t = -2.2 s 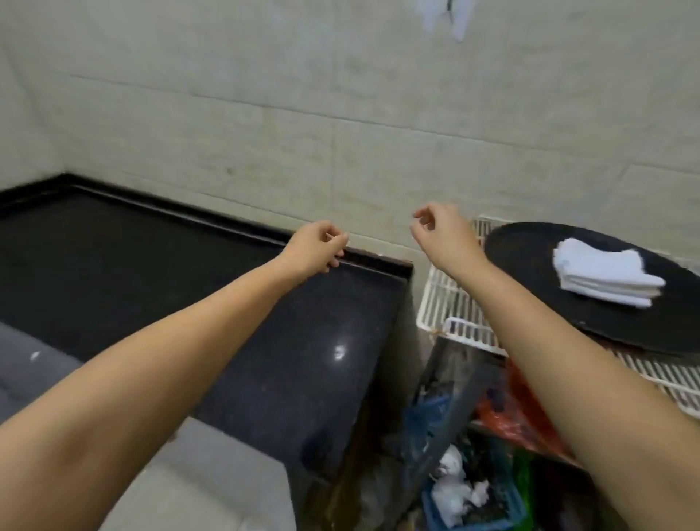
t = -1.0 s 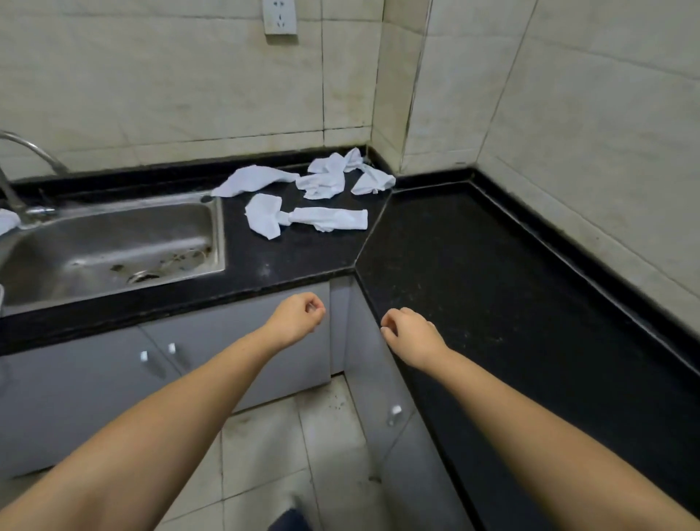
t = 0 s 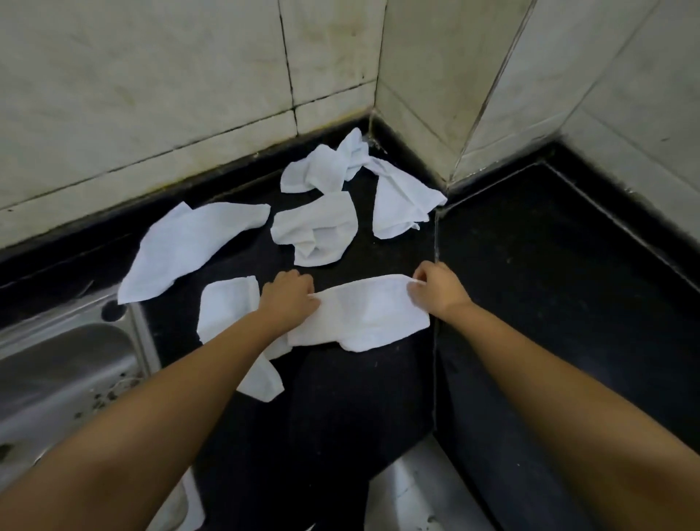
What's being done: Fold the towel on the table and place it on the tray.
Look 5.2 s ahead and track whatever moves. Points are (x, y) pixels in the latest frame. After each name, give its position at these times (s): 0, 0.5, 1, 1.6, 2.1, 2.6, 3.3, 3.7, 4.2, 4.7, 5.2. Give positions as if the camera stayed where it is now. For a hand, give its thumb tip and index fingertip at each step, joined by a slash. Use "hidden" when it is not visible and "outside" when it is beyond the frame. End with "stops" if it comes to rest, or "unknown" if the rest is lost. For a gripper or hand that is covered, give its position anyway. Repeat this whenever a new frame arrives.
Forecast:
white towel: (363, 312) (598, 271) (568, 443) (544, 410) (551, 407) (671, 386) (558, 424) (548, 422) (645, 463) hidden hidden
left hand: (317, 294)/(309, 293) (511, 228)/(511, 234) (495, 426)/(500, 433) (505, 362)/(491, 331) (499, 369)/(489, 363) (628, 403)/(620, 398) (537, 381)/(530, 382) (529, 385)/(499, 368) (631, 441)/(628, 433) unknown
right hand: (414, 281)/(413, 284) outside (648, 518)/(654, 527) (609, 392)/(617, 363) (530, 339)/(525, 335) outside (591, 407)/(611, 424) (588, 417)/(604, 415) (669, 480)/(654, 470) unknown

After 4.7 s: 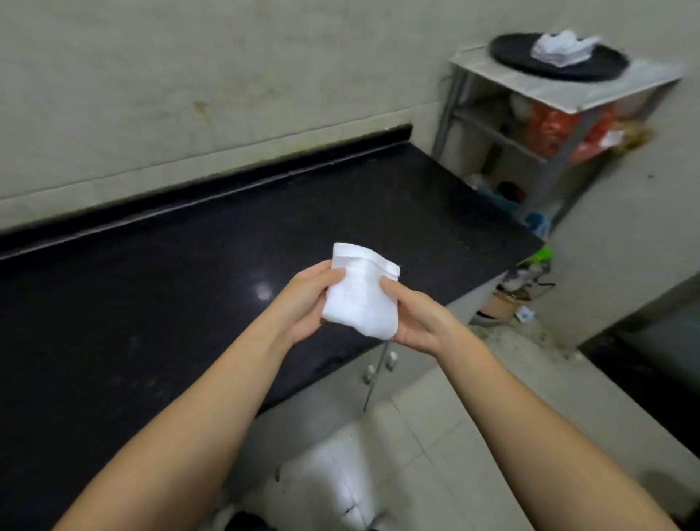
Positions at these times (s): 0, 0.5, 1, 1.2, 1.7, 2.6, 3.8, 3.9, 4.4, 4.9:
white towel: (362, 291) (593, 238) (631, 74) (622, 31) (575, 36) (579, 40) hidden hidden hidden hidden
left hand: (345, 277)/(356, 272) (556, 223)/(563, 224) (595, 71)/(599, 72) (590, 31)/(590, 33) (548, 46)/(551, 46) (541, 22)/(539, 28) outside outside outside outside
right hand: (375, 281)/(363, 288) (617, 236)/(609, 233) (641, 74)/(641, 72) (629, 29)/(629, 27) (569, 41)/(572, 41) outside/(565, 2) (92, 512)/(95, 507) outside outside outside

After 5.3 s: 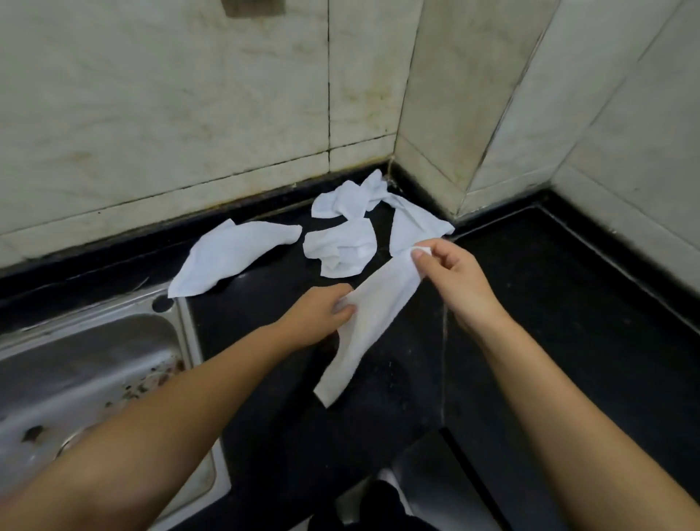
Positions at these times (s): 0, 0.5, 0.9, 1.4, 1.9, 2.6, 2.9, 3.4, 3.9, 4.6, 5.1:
white towel: (372, 312) (410, 272) (412, 255) (384, 356) (381, 365) (368, 375) (360, 324) (354, 342) (356, 356) (352, 356) (417, 362)
left hand: (352, 305)/(344, 313) (360, 281)/(356, 288) (327, 226)/(332, 232) (323, 381)/(330, 383) (323, 338)/(319, 343) (330, 385)/(303, 360) (316, 310)/(314, 319) (338, 373)/(341, 374) (327, 337)/(323, 347) (330, 346)/(320, 346) (390, 351)/(394, 348)
right hand: (413, 251)/(403, 256) (460, 197)/(449, 200) (475, 179)/(463, 184) (456, 356)/(450, 359) (433, 328)/(428, 331) (320, 350)/(321, 337) (350, 276)/(349, 275) (391, 361)/(391, 357) (373, 324)/(370, 324) (370, 346)/(371, 342) (437, 362)/(435, 354)

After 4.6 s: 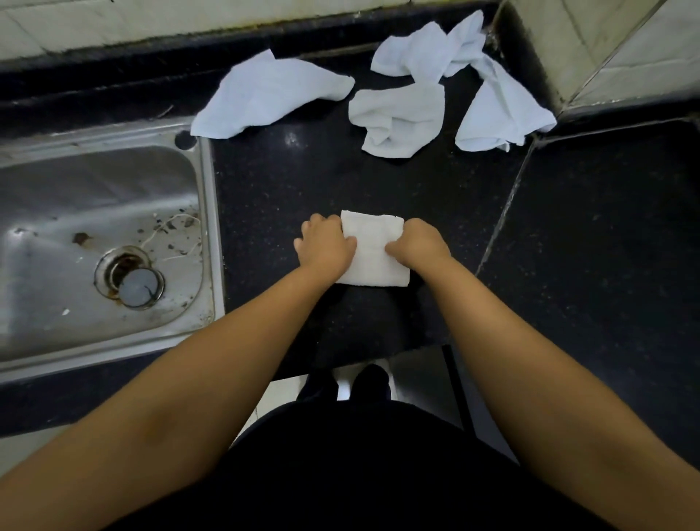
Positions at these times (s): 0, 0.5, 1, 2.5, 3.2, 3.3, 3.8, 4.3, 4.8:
white towel: (372, 250) (440, 275) outside hidden hidden hidden hidden hidden hidden
left hand: (350, 233)/(340, 230) (413, 254)/(419, 252) outside unknown
right hand: (394, 244)/(397, 240) (464, 281)/(466, 272) outside unknown

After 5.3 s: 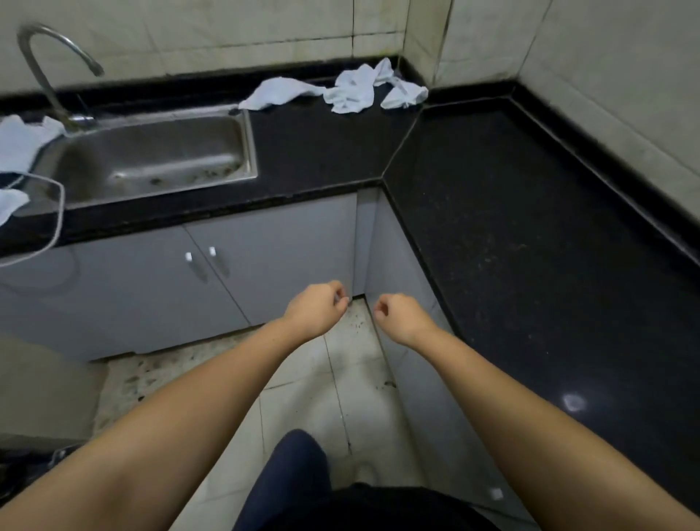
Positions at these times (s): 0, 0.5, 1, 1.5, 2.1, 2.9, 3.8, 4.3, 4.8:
white towel: (350, 97) (350, 97) (350, 97) (348, 94) (331, 97) (342, 137) (341, 147) (341, 99) (335, 100)
left hand: (344, 296)/(340, 300) (331, 152)/(332, 157) (339, 109)/(342, 110) (342, 114)/(340, 116) (304, 74)/(304, 77) (312, 142)/(312, 147) (308, 151)/(292, 146) (317, 87)/(315, 91) (327, 119)/(329, 115)
right hand: (380, 309)/(377, 315) (354, 163)/(351, 170) (361, 111)/(361, 112) (352, 113)/(354, 116) (370, 88)/(364, 93) (383, 147)/(379, 150) (316, 136)/(317, 132) (337, 70)/(334, 70) (354, 116)/(352, 110)

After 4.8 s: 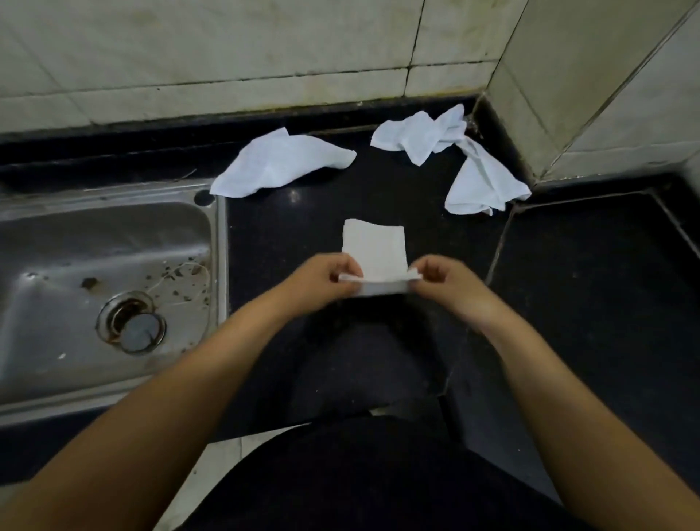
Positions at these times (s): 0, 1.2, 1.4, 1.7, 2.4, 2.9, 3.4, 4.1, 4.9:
white towel: (375, 256) (373, 279) (376, 274) (395, 279) outside hidden hidden hidden hidden
left hand: (357, 287)/(362, 283) (353, 267)/(332, 259) (355, 260)/(349, 261) (372, 266)/(371, 250) outside unknown
right hand: (408, 286)/(406, 281) (397, 272)/(412, 264) (395, 271)/(403, 266) (415, 283)/(417, 278) outside unknown

